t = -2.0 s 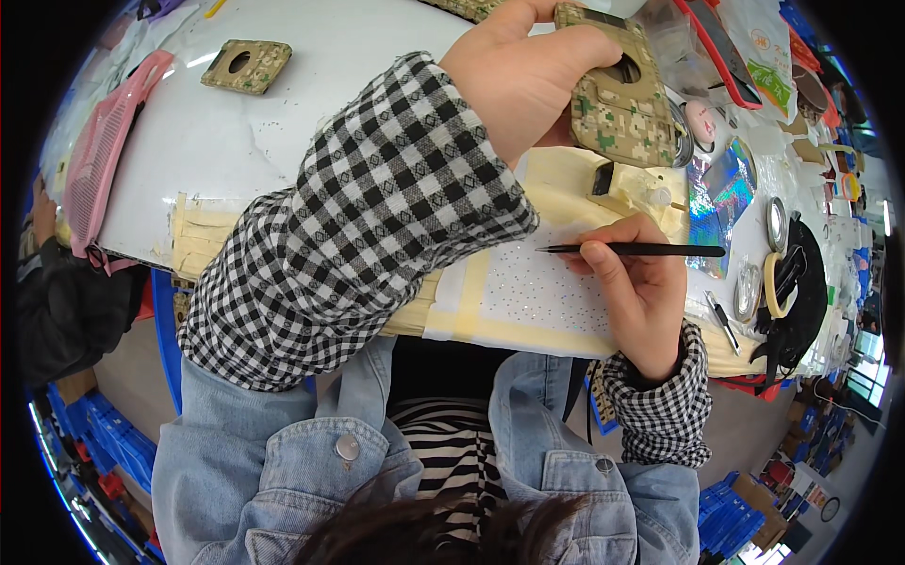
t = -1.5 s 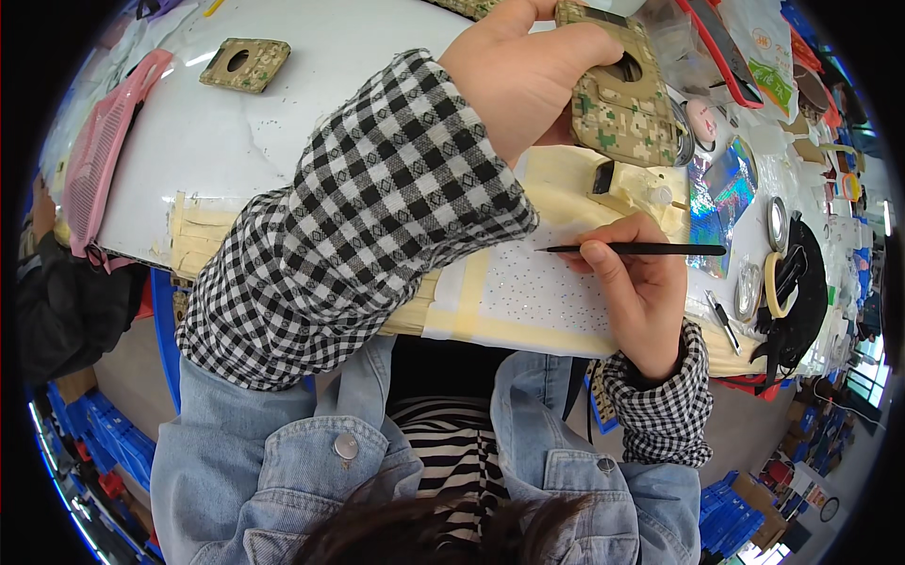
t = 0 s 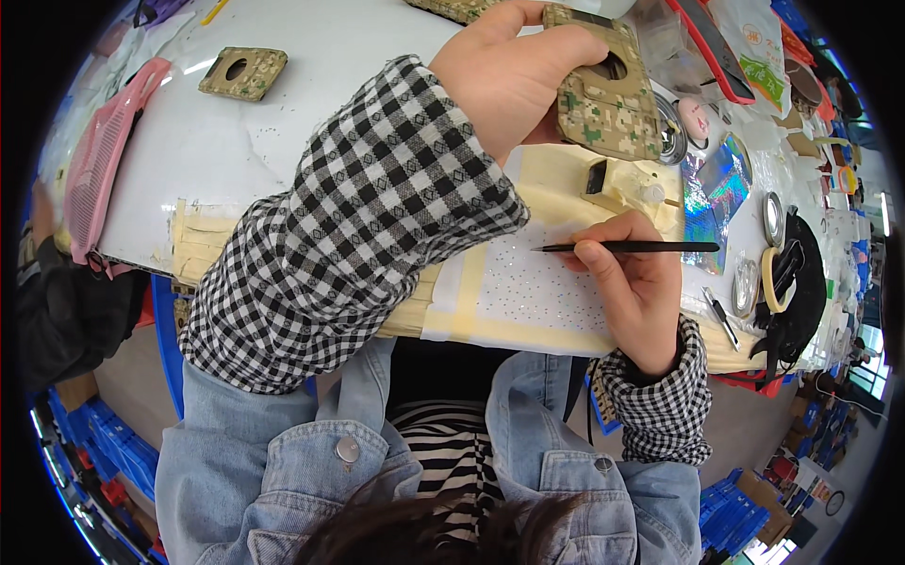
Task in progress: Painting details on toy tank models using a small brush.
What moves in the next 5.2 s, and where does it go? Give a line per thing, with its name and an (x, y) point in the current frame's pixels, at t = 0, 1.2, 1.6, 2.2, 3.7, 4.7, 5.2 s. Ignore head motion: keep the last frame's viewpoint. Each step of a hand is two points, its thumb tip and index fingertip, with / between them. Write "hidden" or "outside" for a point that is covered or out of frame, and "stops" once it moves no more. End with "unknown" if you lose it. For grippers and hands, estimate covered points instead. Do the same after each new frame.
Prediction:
camouflage toy tank hull: (604, 85) hidden (603, 84) (598, 152) (596, 160) stops
black tweezers: (629, 247) (629, 247) (631, 248) (828, 304) (795, 260) (788, 256) (787, 256)
right hand: (579, 246)/(578, 245) (581, 246)/(580, 245) (584, 246)/(583, 247) (816, 294)/(799, 245) (700, 231)/(715, 208) stops

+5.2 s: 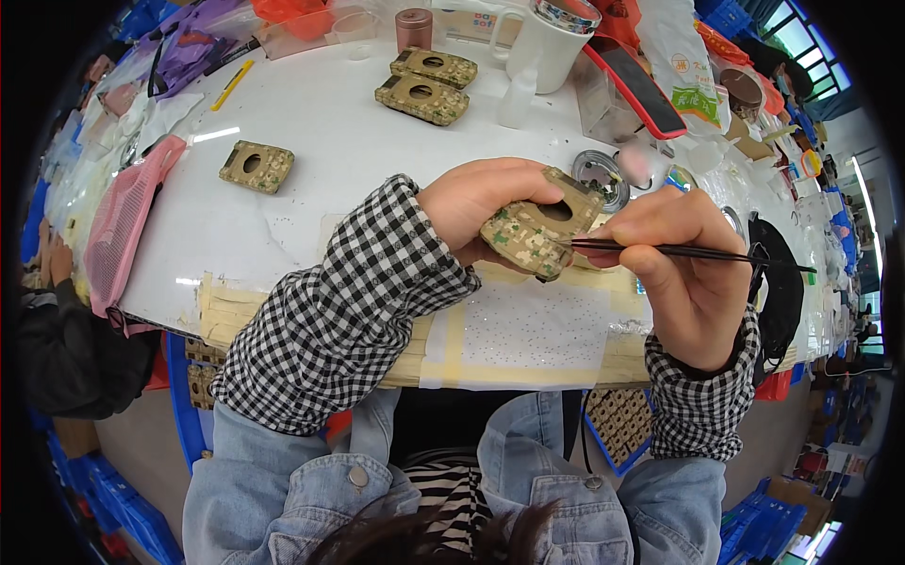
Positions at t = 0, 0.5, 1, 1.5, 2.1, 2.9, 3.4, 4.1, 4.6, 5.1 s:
camouflage toy tank hull: (542, 223) (540, 222) (540, 223) (540, 223) (541, 208) (531, 197) (535, 185) (566, 201) hidden hidden
black tweezers: (690, 253) (688, 252) (687, 252) (686, 252) (714, 263) (682, 252) (640, 272) (677, 258) stops
left hand: (553, 184)/(564, 192) (553, 184)/(564, 191) (550, 183)/(564, 191) (549, 189)/(562, 192) (543, 168)/(551, 160) (529, 171)/(520, 140) (536, 167)/(505, 137) (563, 202)/(547, 124) unknown
right hand: (611, 256)/(618, 238) (610, 253)/(615, 236) (611, 256)/(615, 236) (614, 258)/(618, 236) (675, 265)/(662, 232) (647, 243)/(651, 227) (609, 257)/(620, 238) (644, 231)/(638, 222) stops

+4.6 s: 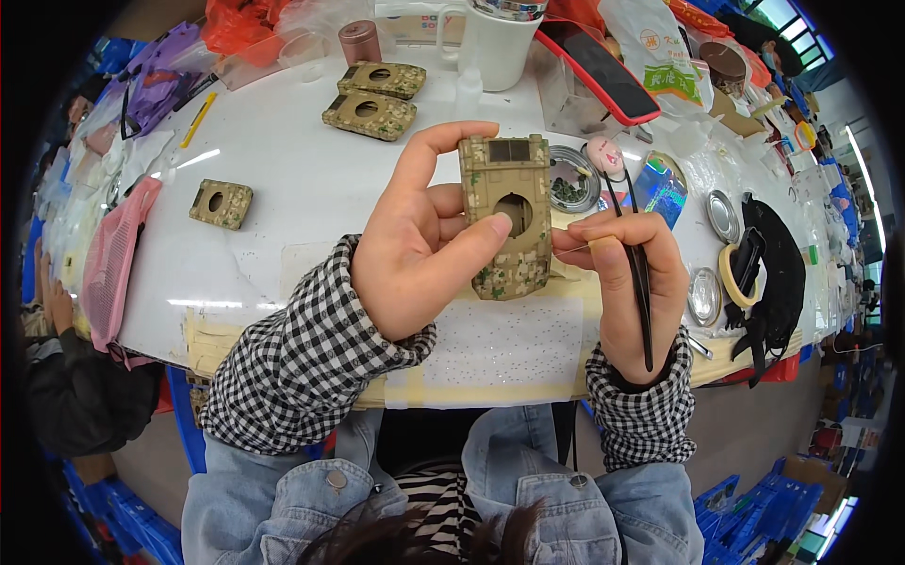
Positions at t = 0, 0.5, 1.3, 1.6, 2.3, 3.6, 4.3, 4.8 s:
camouflage toy tank hull: hidden hidden (501, 212) (500, 206) (502, 207) (212, 258) (212, 276) (219, 245)
black tweezers: (638, 271) (638, 272) (626, 260) (617, 259) (623, 264) (671, 263) stops
tiny thin applicator brush: (574, 250) (573, 250) (581, 224) (572, 232) (572, 238) (569, 252) stops
right hand: (597, 239)/(589, 232) (596, 242)/(588, 233) (596, 230)/(606, 224) (584, 239)/(594, 230) (587, 240)/(595, 228) (658, 212)/(636, 212) stops

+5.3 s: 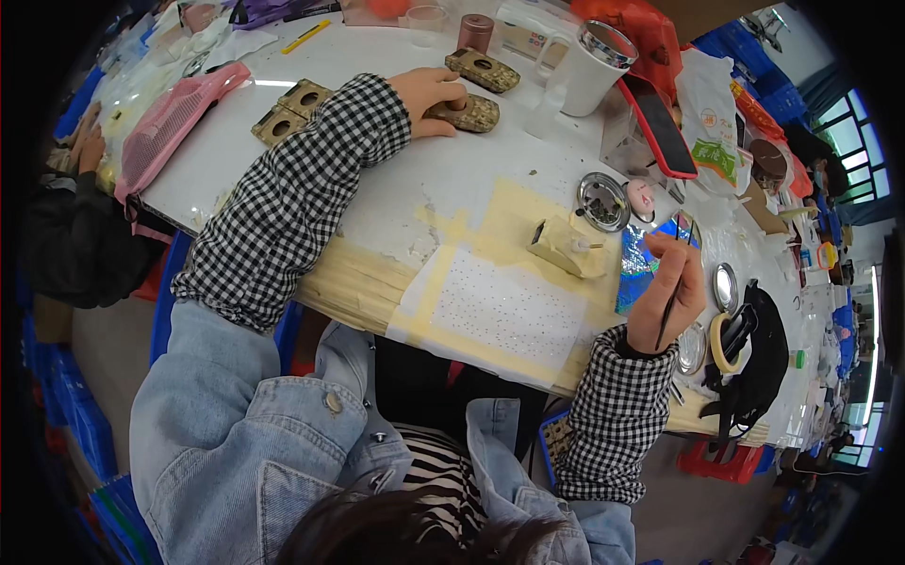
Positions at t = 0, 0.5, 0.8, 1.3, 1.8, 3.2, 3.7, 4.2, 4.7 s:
camouflage toy tank hull: (464, 112) (547, 79) (527, 105) (524, 146) (540, 173) (553, 203) (541, 168) (545, 164) (545, 159)
black tweezers: (672, 294) (696, 265) (666, 260) (627, 272) (682, 289) (657, 259) (628, 283) (574, 348) (556, 307)
tiny thin applicator brush: (594, 246) (594, 246) (594, 246) (592, 247) (644, 237) (602, 214) (598, 238) (592, 247) (592, 247)
left hand: (446, 121)/(458, 95) (516, 69)/(529, 62) (509, 91)/(523, 79) (486, 112)/(527, 123) (511, 128)/(548, 143) (545, 161)/(560, 159) (519, 128)/(544, 130) (524, 123)/(553, 129) (533, 123)/(549, 131)
right hand: (672, 246)/(654, 246) (686, 215)/(672, 220) (649, 228)/(647, 222) (594, 266)/(605, 241) (648, 256)/(658, 243) (630, 224)/(631, 217) (607, 249)/(619, 241) (542, 350)/(569, 304) (519, 310)/(525, 306)

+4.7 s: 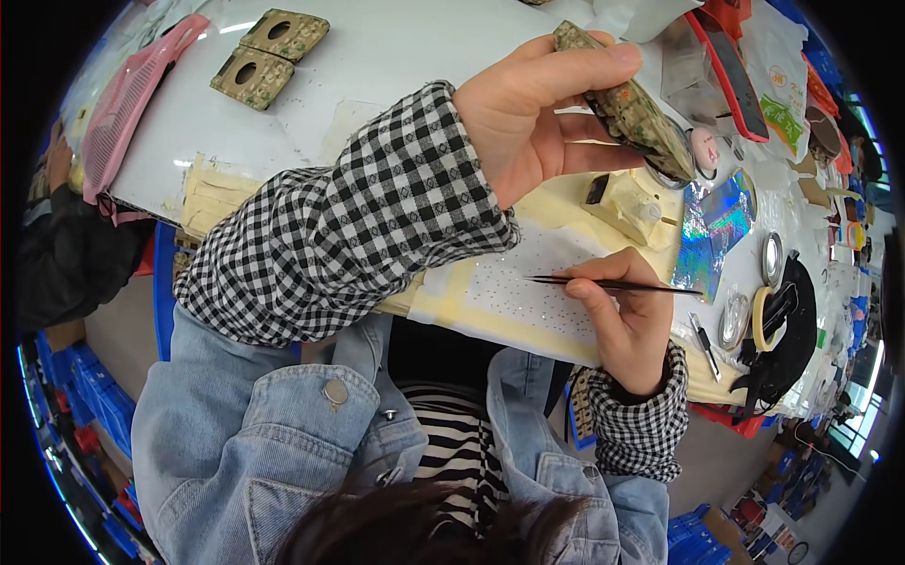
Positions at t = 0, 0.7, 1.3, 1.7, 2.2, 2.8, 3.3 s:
camouflage toy tank hull: (629, 105) (632, 107) (632, 107) (632, 107) (633, 105) (618, 121) (615, 142)
black tweezers: (615, 284) (617, 282) (615, 280) (616, 280) (625, 278) (776, 298) (757, 278)
left hand: (627, 55)/(630, 63) (627, 57)/(631, 70) (626, 58)/(631, 71) (629, 57)/(632, 70) (629, 56)/(634, 70) (603, 60)/(617, 64) (621, 106)/(612, 75)
right hand: (571, 285)/(577, 278) (572, 280)/(578, 275) (573, 277)/(579, 276) (573, 279)/(577, 276) (587, 269)/(590, 272) (779, 280)/(765, 276) (727, 246)/(732, 241)

